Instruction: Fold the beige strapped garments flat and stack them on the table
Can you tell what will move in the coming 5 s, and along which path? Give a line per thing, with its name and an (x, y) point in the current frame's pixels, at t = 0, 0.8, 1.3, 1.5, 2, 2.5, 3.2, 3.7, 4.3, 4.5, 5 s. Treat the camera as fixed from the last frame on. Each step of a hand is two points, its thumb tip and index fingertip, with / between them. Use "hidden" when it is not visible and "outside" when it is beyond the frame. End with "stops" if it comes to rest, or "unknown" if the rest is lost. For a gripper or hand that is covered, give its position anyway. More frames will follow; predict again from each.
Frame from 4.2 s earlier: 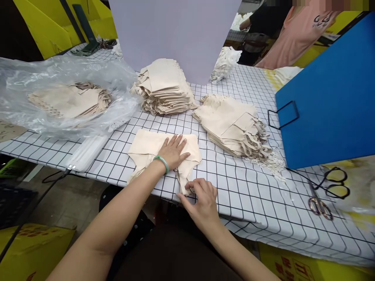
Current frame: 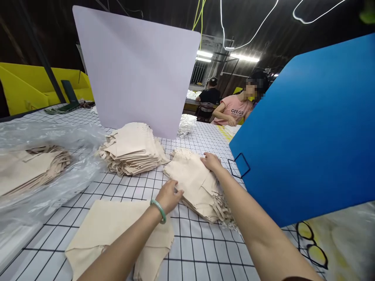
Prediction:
beige strapped garment: (193, 178) (205, 172) hidden outside (120, 242) (123, 233) (130, 239) (110, 252) (124, 240) (124, 241) (129, 236)
left hand: (181, 189)/(179, 182) (187, 180)/(191, 172) outside/(36, 240) (57, 262)/(68, 246) (93, 220)/(91, 221) (113, 224)/(119, 205) (151, 244)/(156, 218) outside/(76, 267) outside outside outside
right hand: (202, 157)/(203, 155) (218, 151)/(214, 146) unknown

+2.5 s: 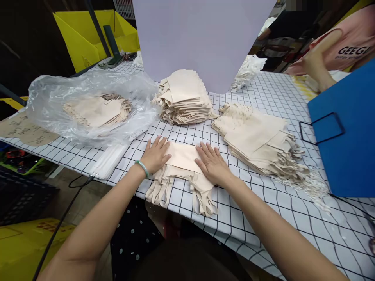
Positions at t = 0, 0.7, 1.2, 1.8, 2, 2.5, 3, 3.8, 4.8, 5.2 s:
beige strapped garment: (255, 134) (255, 134) (255, 134) (255, 134) (255, 134) (255, 134) (255, 134) (255, 130) (318, 157) (183, 170)
left hand: (171, 155)/(173, 144) (203, 173)/(205, 159) (155, 174)/(160, 168) (154, 175)/(150, 178) (152, 183)/(147, 183) (149, 201)/(148, 201) (235, 135)/(229, 132) (244, 137)/(241, 126) (171, 129)/(168, 115) (160, 155)/(157, 152)
right hand: (196, 160)/(195, 148) (211, 225)/(207, 222) (181, 171)/(172, 157) (162, 167)/(156, 156) (162, 167)/(156, 156) (161, 167)/(156, 156) (255, 125)/(246, 125) (273, 107)/(268, 109) outside (217, 164)/(221, 166)

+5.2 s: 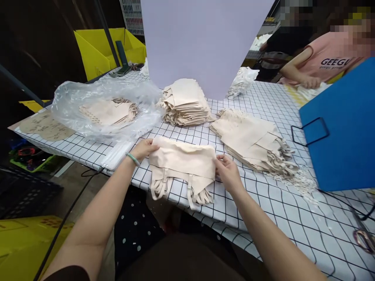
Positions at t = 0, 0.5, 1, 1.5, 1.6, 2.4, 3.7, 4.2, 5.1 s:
beige strapped garment: (246, 135) (246, 135) (246, 135) (246, 135) (246, 135) (246, 135) (280, 111) (312, 88) (185, 160)
left hand: (163, 148)/(161, 146) (165, 141)/(163, 142) (170, 138)/(173, 132) (206, 165)/(207, 152) (206, 165)/(208, 153) (202, 129)/(204, 124) (244, 133)/(244, 130) (219, 91)/(215, 86) (164, 147)/(161, 145)
right hand: (213, 156)/(217, 160) (213, 155)/(215, 150) (218, 162)/(218, 157) (201, 203)/(202, 206) (201, 207)/(202, 210) (185, 151)/(179, 142) (310, 83)/(304, 83) outside (213, 154)/(216, 150)

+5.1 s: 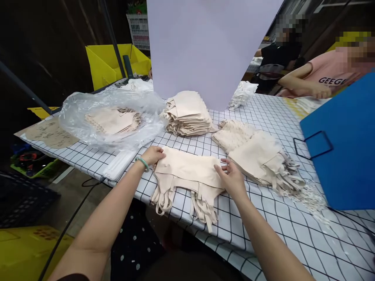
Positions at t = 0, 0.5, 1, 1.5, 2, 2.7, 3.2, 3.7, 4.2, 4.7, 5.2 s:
beige strapped garment: (258, 155) (258, 155) (258, 155) (258, 155) (258, 155) (258, 155) (258, 155) (258, 150) (311, 132) (272, 157) (187, 175)
left hand: (167, 157)/(164, 155) (165, 150)/(165, 149) (165, 150)/(168, 145) (208, 177)/(208, 163) (171, 163)/(170, 166) (154, 193)/(158, 190) (248, 158)/(246, 154) (246, 155)/(244, 152) (255, 143)/(257, 140) (176, 129)/(176, 122) (163, 159)/(160, 158)
right hand: (216, 167)/(220, 162) (216, 164)/(217, 155) (218, 165)/(221, 157) (210, 219)/(211, 224) (205, 180)/(199, 168) (169, 168)/(165, 158) (266, 142)/(260, 140) (270, 131)/(271, 131) (374, 102)/outside (342, 153)/(343, 143) (216, 171)/(216, 169)

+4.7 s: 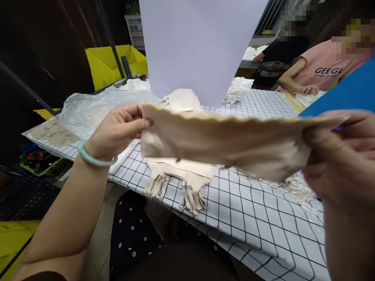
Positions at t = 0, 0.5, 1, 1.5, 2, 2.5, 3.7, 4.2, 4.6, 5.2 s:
beige strapped garment: (229, 142) (177, 168) (179, 161) (179, 162) (178, 159) (178, 159) (178, 159) hidden hidden hidden
beige strapped garment: hidden (247, 150) (247, 150) (247, 150) (247, 150) (250, 145) (268, 125) (179, 167) (179, 163) (176, 159)
left hand: (155, 123)/(156, 117) (156, 154)/(153, 153) (158, 145)/(157, 145) (170, 155)/(172, 146) (175, 151)/(175, 140) (245, 167)/(245, 154) (180, 110)/(181, 105) (160, 153)/(158, 152) (159, 145)/(158, 145) (170, 186)/(165, 181)
right hand: (292, 138)/(296, 130) (204, 164)/(206, 163) (208, 156)/(209, 156) (190, 163)/(190, 153) (190, 163)/(189, 153) (263, 127)/(260, 124) (334, 119)/(290, 119) (203, 161)/(204, 165) (206, 157)/(210, 165) (174, 155)/(168, 150)

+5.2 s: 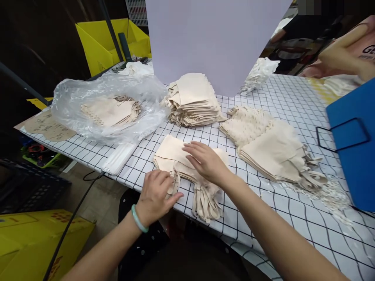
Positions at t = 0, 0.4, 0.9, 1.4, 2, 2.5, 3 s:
left hand: (182, 191)/(176, 185) (165, 200)/(164, 200) (154, 192)/(155, 188) (194, 159)/(193, 145) (193, 158)/(193, 147) (193, 161)/(194, 147) (179, 209)/(185, 212)
right hand: (187, 155)/(179, 148) (170, 158)/(163, 150) (176, 155)/(171, 145) (193, 175)/(192, 178) (196, 187)/(196, 188) (188, 187)/(186, 189) (191, 200)/(179, 192)

